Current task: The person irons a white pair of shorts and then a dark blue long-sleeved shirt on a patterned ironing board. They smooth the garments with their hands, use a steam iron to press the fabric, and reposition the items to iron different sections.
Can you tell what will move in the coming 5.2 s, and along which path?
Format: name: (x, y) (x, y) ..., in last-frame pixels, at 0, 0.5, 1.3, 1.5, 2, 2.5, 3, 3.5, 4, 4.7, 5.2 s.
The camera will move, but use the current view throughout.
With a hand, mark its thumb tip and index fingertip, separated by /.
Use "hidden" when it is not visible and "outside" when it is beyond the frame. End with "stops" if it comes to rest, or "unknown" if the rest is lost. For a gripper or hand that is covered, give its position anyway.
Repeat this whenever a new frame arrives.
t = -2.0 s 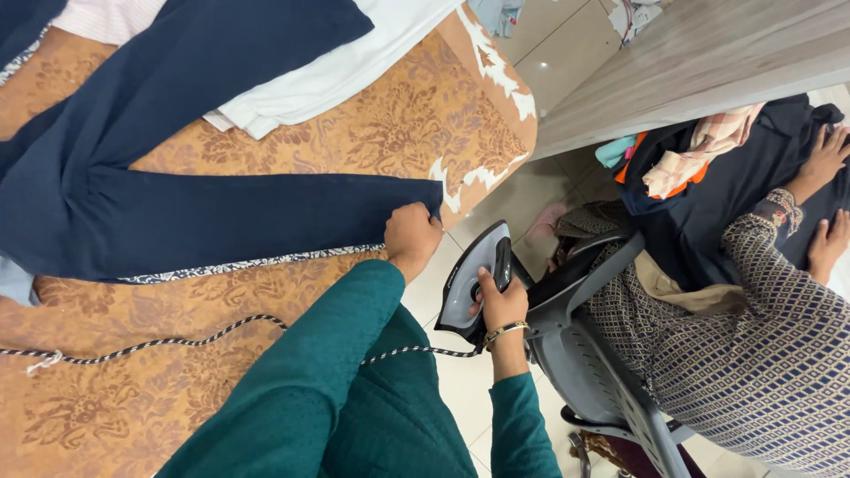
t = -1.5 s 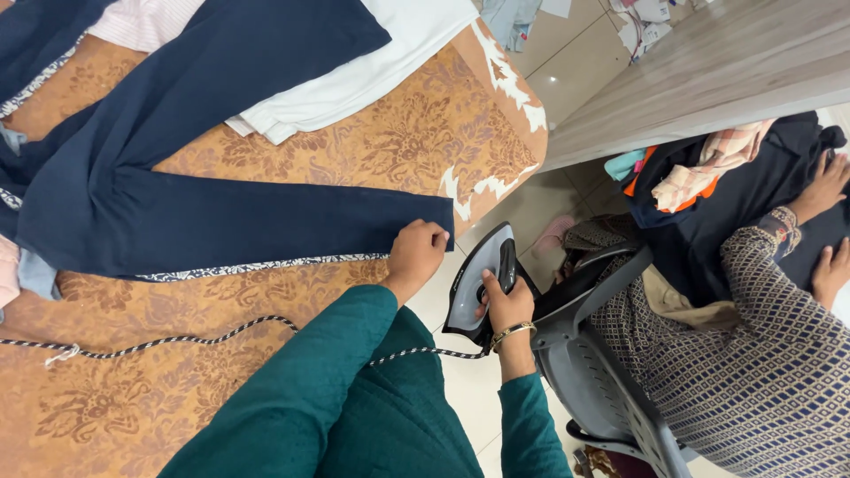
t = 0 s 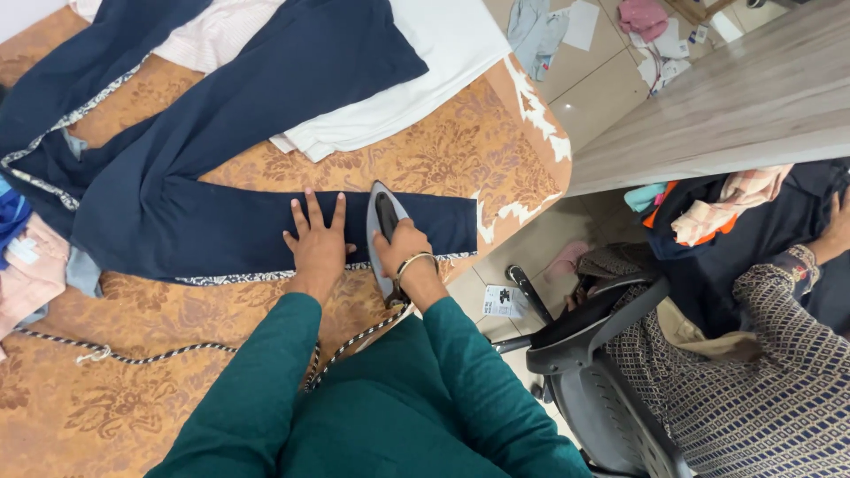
grey and black steam iron: (388, 239) (456, 240) (323, 254) (321, 262) (301, 270) (244, 283) (184, 289) (181, 298) (188, 302) (209, 311) (209, 311)
left hand: (352, 248)/(342, 196) (356, 248)/(345, 195) (265, 291)/(268, 269) (262, 313)/(267, 282) (264, 322)/(266, 283) (263, 340)/(260, 308) (262, 356)/(259, 327) (257, 364)/(254, 353) (152, 452)/(146, 453) (302, 360)/(306, 375) (235, 316)/(266, 338)
right hand: (375, 234)/(398, 240) (452, 225)/(469, 237) (355, 255)/(362, 231) (362, 254)/(365, 230) (350, 258)/(350, 234) (304, 264)/(306, 237) (243, 268)/(220, 229) (240, 273)/(216, 234) (244, 280)/(225, 232) (284, 220)/(282, 199) (379, 261)/(375, 221)

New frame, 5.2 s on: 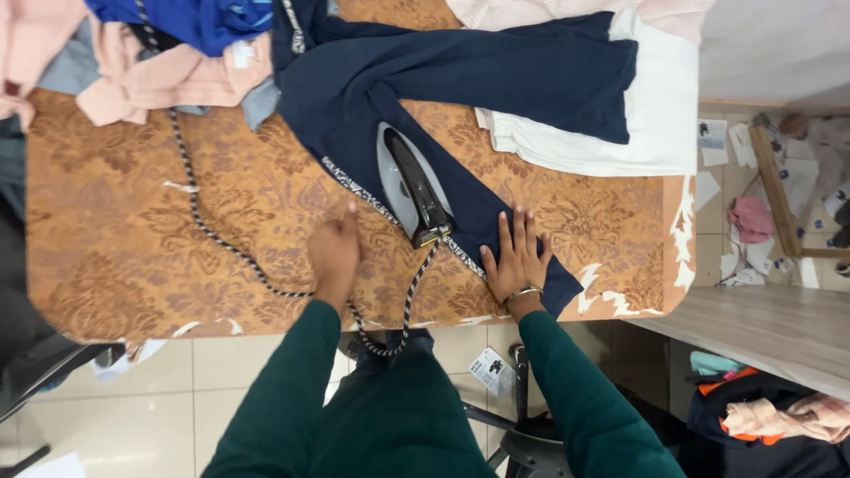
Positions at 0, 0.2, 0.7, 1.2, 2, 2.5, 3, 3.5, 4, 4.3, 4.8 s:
grey and black steam iron: (413, 185) (413, 185) (413, 185) (413, 185) (350, 213) (349, 233) (323, 283) (338, 286) (421, 230) (536, 114) outside
dark blue long-sleeved shirt: (418, 66) (409, 63) (393, 70) (405, 68) (402, 70) (405, 81) (394, 122) (390, 140) (412, 117) (382, 120) (385, 127)
left hand: (355, 207)/(360, 244) (365, 189)/(359, 217) (319, 176)/(309, 185) (288, 268)/(287, 277) (375, 300)/(351, 301) (347, 322)/(336, 326) (271, 393)/(254, 398) (346, 335)/(337, 313) (392, 298)/(390, 298) (494, 225)/(492, 221) (545, 219)/(542, 203)
right hand: (485, 247)/(506, 212) (479, 252)/(501, 217) (411, 295)/(447, 269) (426, 309)/(439, 292) (340, 188)/(356, 191) (335, 211)/(352, 210) (316, 257)/(333, 252) (336, 261)/(352, 249) (389, 213)/(399, 209) (456, 127)/(465, 129) (533, 53)/(531, 64)

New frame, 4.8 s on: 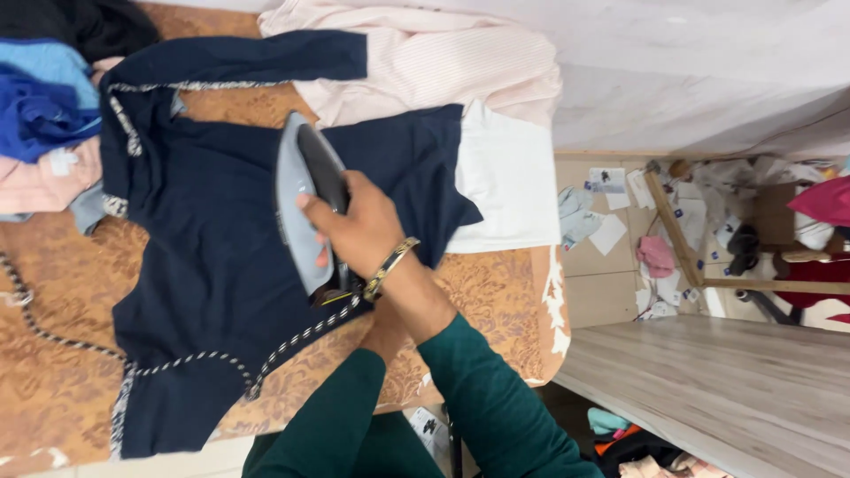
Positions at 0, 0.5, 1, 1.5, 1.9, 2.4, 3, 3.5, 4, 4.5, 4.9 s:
grey and black steam iron: (316, 206) (356, 244) (307, 243) (413, 240) (511, 296) (493, 255) (366, 154) (386, 167) (410, 158) (414, 135) (416, 138)
dark blue long-sleeved shirt: (259, 212) (270, 228) (270, 228) (263, 226) (290, 228) (289, 241) stops
left hand: (421, 299)/(418, 282) (315, 365)/(319, 354) (218, 278)/(161, 247) (364, 283)/(354, 284) (453, 290)/(454, 281) (434, 288)/(444, 284) (282, 189)/(251, 150) (283, 190)/(251, 151) (282, 185)/(251, 146) (344, 170)/(329, 129) (347, 165)/(330, 124)
right hand: (300, 201)/(322, 197) (347, 235)/(368, 228) (307, 248)/(337, 236) (419, 243)/(434, 242) (511, 296)/(516, 300) (493, 261)/(504, 262) (374, 161)/(399, 156) (384, 165)/(410, 164) (415, 160)/(435, 167) (414, 138)/(438, 142) (419, 137)/(440, 141)

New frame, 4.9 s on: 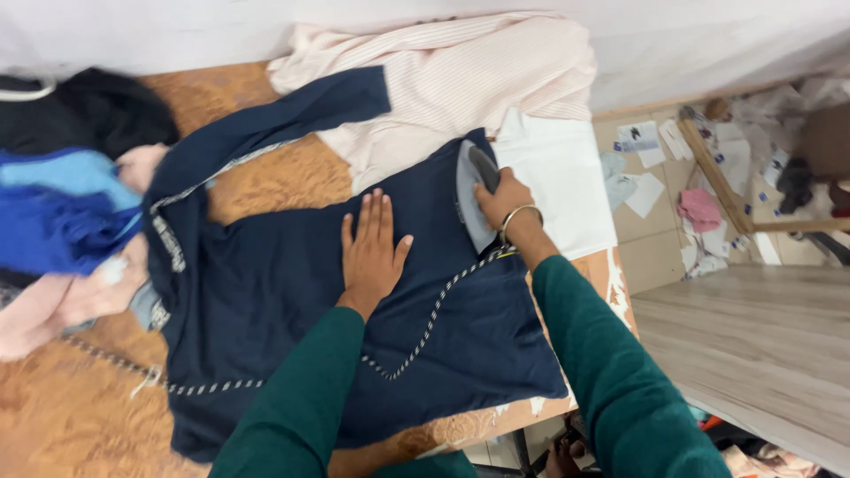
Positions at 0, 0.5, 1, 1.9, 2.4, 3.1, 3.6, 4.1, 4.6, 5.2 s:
grey and black steam iron: (479, 195) (305, 310) (230, 301) (332, 333) (315, 364) outside outside stops
dark blue long-sleeved shirt: (345, 299) (345, 299) (345, 299) (345, 299) (319, 350) (331, 356) (334, 358) (346, 312) (356, 317) (369, 372)
left hand: (409, 234)/(385, 195) (187, 344)/(164, 316) (179, 338)/(142, 303) (243, 437)/(236, 394) outside outside outside (218, 443)/(158, 456) (186, 449)/(198, 443) outside
right hand: (476, 186)/(497, 183) (298, 301)/(330, 277) (229, 299)/(262, 279) (326, 316)/(359, 307) (313, 354)/(324, 342) outside outside/(153, 475) (512, 330)/(545, 324) (511, 321)/(525, 313) (544, 387)/(561, 368)

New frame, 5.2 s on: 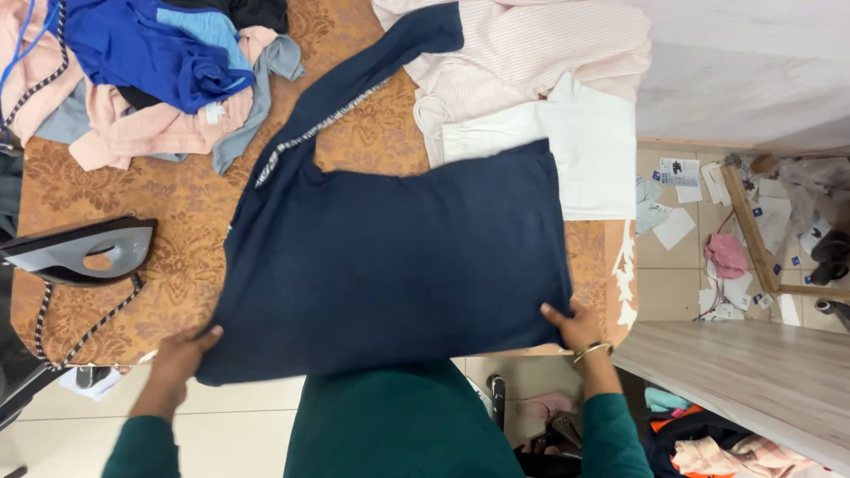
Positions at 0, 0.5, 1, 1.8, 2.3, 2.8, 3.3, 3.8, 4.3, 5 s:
grey and black steam iron: (82, 252) (82, 252) (82, 252) (82, 252) (82, 252) (82, 252) (82, 252) (82, 252) (82, 252) (126, 240)
dark blue long-sleeved shirt: (392, 266) (392, 278) (396, 265) (380, 220) (370, 234) (375, 243) (392, 249) (395, 230) (397, 243) (394, 247)
left hand: (220, 329)/(209, 328) (244, 240)/(225, 235) (292, 140)/(284, 135) (276, 92)/(266, 100) (269, 124)/(265, 124) (256, 179)/(248, 178) (287, 167)/(284, 164) (272, 126)/(259, 118) (325, 202)/(329, 197) (131, 270)/(91, 260)
right hand: (542, 309)/(561, 304) (536, 239)/(559, 227) (523, 168)/(529, 159) (459, 104)/(459, 84) (383, 89)/(378, 69) (498, 135)/(506, 116) (521, 98)/(530, 83) (528, 65)/(543, 50) (353, 203)/(354, 190) (171, 283)/(149, 248)

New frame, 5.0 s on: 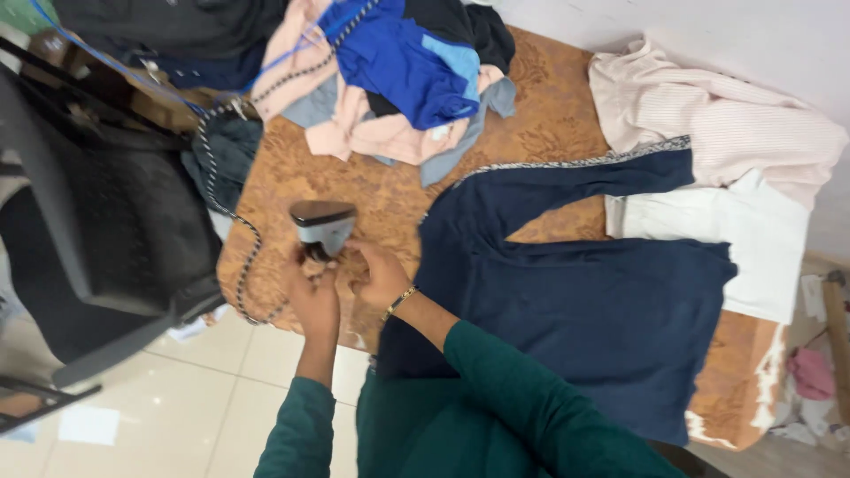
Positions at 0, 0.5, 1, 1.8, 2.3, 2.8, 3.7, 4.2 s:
grey and black steam iron: (323, 230) (406, 215) (486, 227) (504, 217) (502, 208) (574, 213) (608, 198) (555, 194)
left hand: (332, 262)/(301, 243) (377, 229)/(381, 228) (443, 250)/(424, 202) (430, 235)/(450, 204) (436, 235)/(446, 186) (439, 242)/(449, 195) (513, 253)/(502, 244) (502, 238)/(480, 197)
right hand: (353, 282)/(347, 245) (411, 243)/(424, 232) (486, 227)/(506, 220) (495, 224)/(519, 214) (494, 213)/(513, 206) (569, 208)/(591, 204) (591, 195)/(613, 195) (535, 201)/(554, 201)

